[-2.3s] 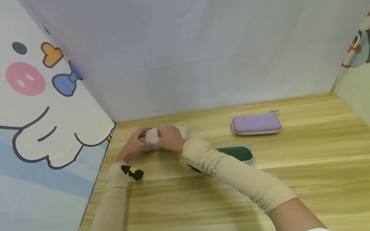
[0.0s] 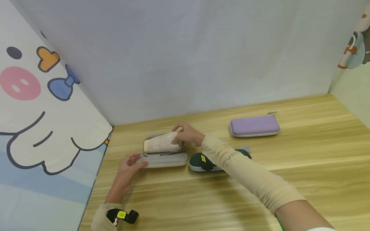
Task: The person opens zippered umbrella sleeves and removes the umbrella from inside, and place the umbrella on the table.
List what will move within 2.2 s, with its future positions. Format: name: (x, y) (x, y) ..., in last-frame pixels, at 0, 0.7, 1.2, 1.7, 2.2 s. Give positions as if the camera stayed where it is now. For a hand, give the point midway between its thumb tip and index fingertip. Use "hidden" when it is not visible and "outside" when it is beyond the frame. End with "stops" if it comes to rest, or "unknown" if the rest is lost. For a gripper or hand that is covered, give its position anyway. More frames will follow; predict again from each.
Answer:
folded cream umbrella: (164, 142) (163, 129) (168, 119) (170, 121) (172, 126)
right hand: (171, 136) (175, 121) (180, 113) (180, 115) (181, 118)

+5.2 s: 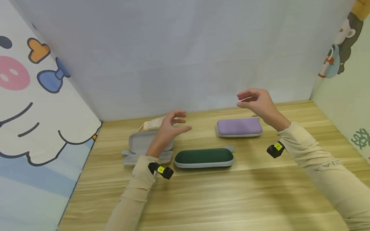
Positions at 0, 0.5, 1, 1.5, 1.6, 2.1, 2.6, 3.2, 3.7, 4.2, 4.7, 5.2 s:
left hand: (186, 119) (203, 115) (217, 115) (223, 125) stops
right hand: (231, 101) (247, 104) (255, 111) (250, 117) (249, 118) (246, 116) (246, 117) (247, 118) (250, 118) (252, 119) (253, 120) (254, 122)

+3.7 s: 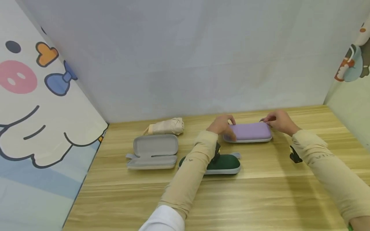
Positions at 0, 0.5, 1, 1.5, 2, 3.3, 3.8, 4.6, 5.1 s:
right hand: (258, 122) (261, 124) (262, 125) (263, 127) (265, 129) (268, 133) (268, 134) (268, 137) (268, 138)

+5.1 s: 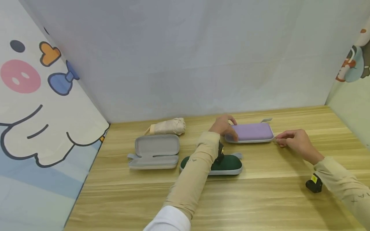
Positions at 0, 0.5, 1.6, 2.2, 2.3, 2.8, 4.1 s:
right hand: (269, 138) (269, 139) (267, 141) (265, 141) (265, 141) (264, 142) (261, 142)

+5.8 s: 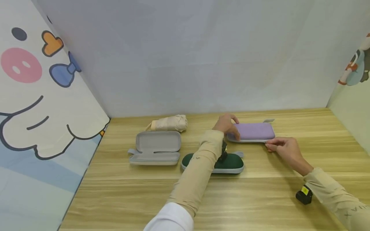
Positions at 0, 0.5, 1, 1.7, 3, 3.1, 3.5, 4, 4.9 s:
right hand: (259, 142) (257, 143) (254, 142) (250, 142) (246, 142) stops

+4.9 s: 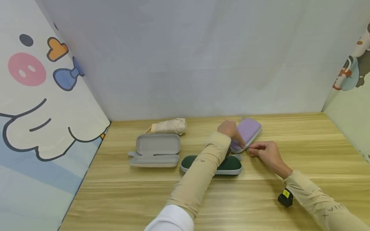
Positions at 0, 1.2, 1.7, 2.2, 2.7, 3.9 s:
purple zippered umbrella case: (245, 135) (239, 133) (238, 134) (239, 134) (238, 133) (235, 134)

